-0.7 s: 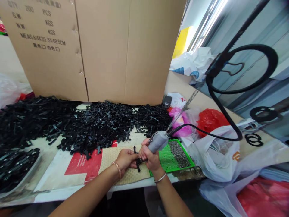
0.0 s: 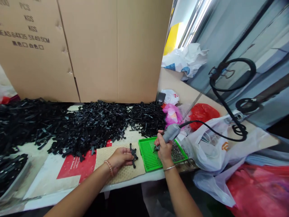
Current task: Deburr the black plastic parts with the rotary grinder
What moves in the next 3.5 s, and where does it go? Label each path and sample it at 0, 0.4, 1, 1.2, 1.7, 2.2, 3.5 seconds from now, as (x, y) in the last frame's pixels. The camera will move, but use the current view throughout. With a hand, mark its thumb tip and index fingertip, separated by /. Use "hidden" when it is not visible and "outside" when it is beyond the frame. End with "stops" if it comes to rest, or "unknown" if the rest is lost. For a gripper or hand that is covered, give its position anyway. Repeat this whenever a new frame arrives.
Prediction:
grey corded rotary tool: (169, 135) (167, 135) (167, 136) (168, 137) (154, 133) (154, 132) (153, 136)
right hand: (159, 133)/(160, 132) (157, 135)/(158, 133) (156, 136)/(157, 135) (157, 135)/(159, 133) (141, 133)/(142, 131) (141, 133)/(142, 132) (140, 136)/(142, 134)

